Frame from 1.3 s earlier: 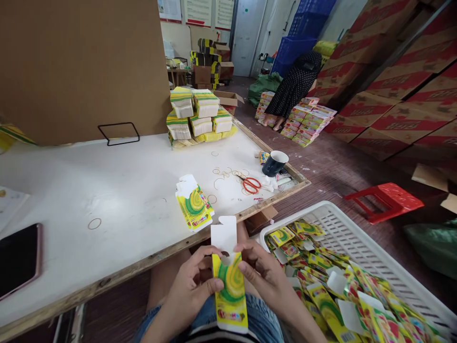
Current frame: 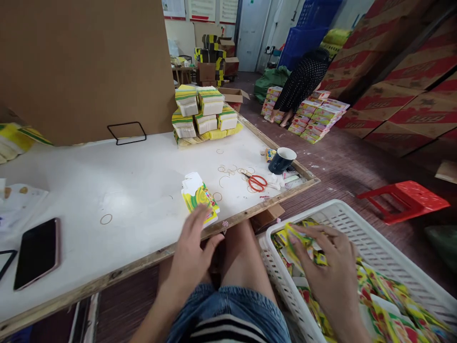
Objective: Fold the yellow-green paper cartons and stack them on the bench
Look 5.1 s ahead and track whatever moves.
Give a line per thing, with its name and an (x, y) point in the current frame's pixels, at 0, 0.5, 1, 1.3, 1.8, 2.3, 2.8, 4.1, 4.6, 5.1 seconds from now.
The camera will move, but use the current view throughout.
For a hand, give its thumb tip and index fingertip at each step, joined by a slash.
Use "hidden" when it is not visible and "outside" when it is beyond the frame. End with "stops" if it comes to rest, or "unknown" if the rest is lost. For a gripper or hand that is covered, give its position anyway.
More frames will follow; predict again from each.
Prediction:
yellow-green paper carton: (200, 197) (200, 200) (191, 180) (191, 180) (222, 245) (224, 283) (226, 271) (245, 278) (303, 245) hidden
yellow-green paper carton: hidden hidden hidden hidden (199, 199) (199, 199) (199, 199) (199, 199) (199, 199) (211, 210)
left hand: (217, 236)/(212, 214) (205, 223)/(203, 215) (204, 228)/(204, 211) (188, 180)/(180, 176) (213, 229)/(213, 229) (223, 255)/(236, 254) (223, 254)/(226, 243) (243, 277)/(239, 241) (224, 243)/(220, 218) (200, 234)/(211, 227)
right hand: (288, 241)/(287, 232) (244, 235)/(240, 235) (239, 225)/(222, 225) (229, 230)/(219, 233) (228, 249)/(225, 223) (228, 261)/(228, 249) (233, 259)/(228, 265) (246, 259)/(243, 242) (290, 245)/(287, 236) (253, 238)/(239, 239)

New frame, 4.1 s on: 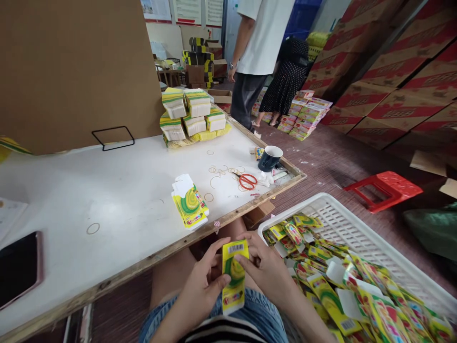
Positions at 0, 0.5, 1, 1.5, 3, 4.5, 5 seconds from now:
yellow-green paper carton: (234, 275) (287, 238) hidden hidden hidden hidden hidden
yellow-green paper carton: (190, 202) (190, 202) (200, 211) (218, 254) (231, 280) hidden hidden
yellow-green paper carton: hidden hidden hidden (186, 201) (186, 201) (187, 201) (212, 239)
left hand: (233, 275)/(229, 240) (214, 243)/(210, 218) (189, 236)/(200, 227) (208, 258)/(225, 236) (228, 280)/(224, 240) (185, 221)/(192, 219) (196, 258)/(194, 233)
right hand: (237, 257)/(234, 240) (277, 239)/(274, 231) (241, 235)/(229, 237) (226, 256)/(225, 252) (240, 251)/(230, 246) (234, 240)/(230, 239) (229, 247)/(226, 240)

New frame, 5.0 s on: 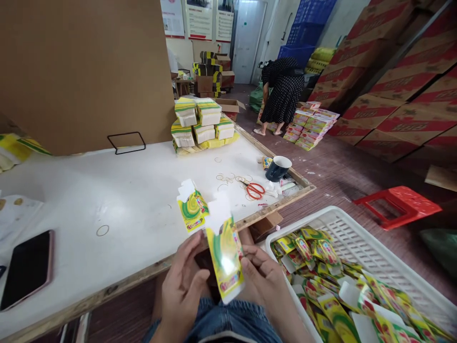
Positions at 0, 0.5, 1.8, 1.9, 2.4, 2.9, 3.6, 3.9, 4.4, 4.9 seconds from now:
yellow-green paper carton: (225, 250) (221, 264) (234, 288) (234, 287) (276, 262) hidden hidden hidden hidden hidden
yellow-green paper carton: (192, 207) (192, 207) (192, 207) (192, 207) (192, 207) (196, 208) (219, 264) (220, 269) (229, 266) (240, 293)
left hand: (208, 268)/(206, 242) (218, 263)/(224, 248) (233, 280)/(232, 252) (233, 280)/(231, 252) (227, 264)/(225, 235) (187, 224)/(196, 222) (206, 266)/(216, 239) (216, 263)/(224, 246) (222, 271)/(208, 237) (234, 299)/(223, 248)
right hand: (241, 258)/(237, 251) (233, 273)/(230, 275) (239, 269)/(235, 253) (238, 268)/(236, 252) (284, 254)/(277, 247) (267, 251)/(261, 247) (235, 261)/(230, 258) (231, 268)/(227, 267) (239, 269)/(237, 243) (245, 270)/(241, 278)

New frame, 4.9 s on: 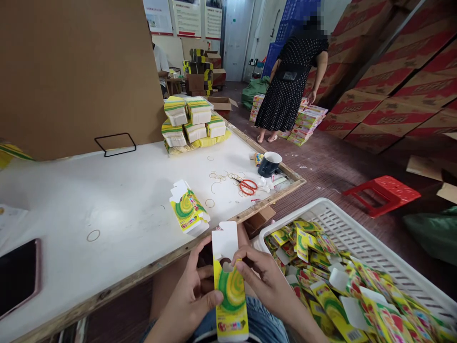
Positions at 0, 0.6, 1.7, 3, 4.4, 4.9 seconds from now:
yellow-green paper carton: (188, 207) (188, 207) (188, 207) (207, 267) (220, 279) (223, 284)
left hand: (225, 292)/(215, 244) (225, 279)/(226, 250) (185, 228)/(192, 220) (201, 277)/(213, 255) (215, 275)/(217, 251) (218, 274)/(217, 246)
right hand: (236, 263)/(232, 272) (230, 267)/(226, 247) (266, 241)/(261, 236) (218, 264)/(216, 256) (231, 258)/(221, 249) (226, 260)/(222, 247)

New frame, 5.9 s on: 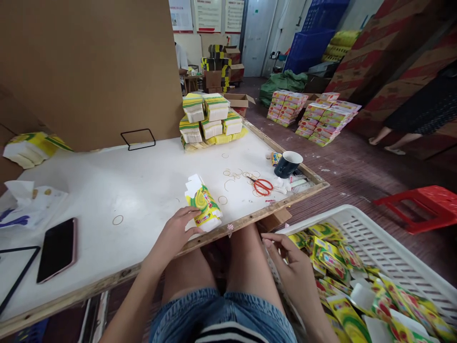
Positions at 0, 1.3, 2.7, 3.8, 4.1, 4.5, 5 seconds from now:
yellow-green paper carton: (202, 203) (226, 256) (238, 269) (245, 272) (255, 263) hidden hidden
yellow-green paper carton: hidden (201, 200) (201, 200) (201, 200) (201, 200) (202, 204) (228, 232)
left hand: (202, 225)/(204, 213) (222, 254)/(229, 239) (233, 269)/(233, 244) (239, 267)/(237, 242) (233, 256)/(234, 234) (201, 222)/(203, 212) (216, 274)/(233, 266)
right hand: (268, 243)/(263, 237) (234, 258)/(233, 252) (243, 261)/(237, 243) (246, 252)/(243, 247) (266, 245)/(264, 239) (290, 238)/(287, 231) (250, 239)/(240, 238)

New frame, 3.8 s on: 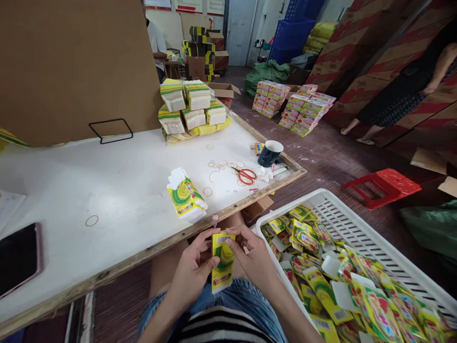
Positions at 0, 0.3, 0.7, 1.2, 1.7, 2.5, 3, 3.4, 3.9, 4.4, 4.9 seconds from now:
yellow-green paper carton: (223, 260) (234, 250) hidden hidden hidden hidden hidden hidden hidden hidden hidden
yellow-green paper carton: (184, 193) (184, 193) (184, 197) (209, 222) (206, 242) (216, 249) (220, 265) (222, 260) (257, 237) hidden hidden
yellow-green paper carton: hidden hidden hidden (182, 193) (182, 193) (182, 193) (182, 193) (182, 193) (182, 193) (188, 196) (219, 227)
left hand: (222, 255)/(220, 231) (215, 246)/(216, 224) (183, 216)/(186, 205) (198, 264)/(213, 255) (194, 244)/(211, 224) (211, 252)/(208, 227) (217, 254)/(219, 230) (218, 253)/(220, 227) unknown
right hand: (228, 240)/(226, 235) (247, 231)/(245, 226) (269, 223)/(267, 216) (231, 227)/(222, 227) (223, 243)/(219, 239) (226, 245)/(223, 224) (238, 234)/(226, 229) (227, 243)/(225, 230) (262, 227)/(260, 216) (233, 231)/(228, 222) (228, 226)/(218, 232)

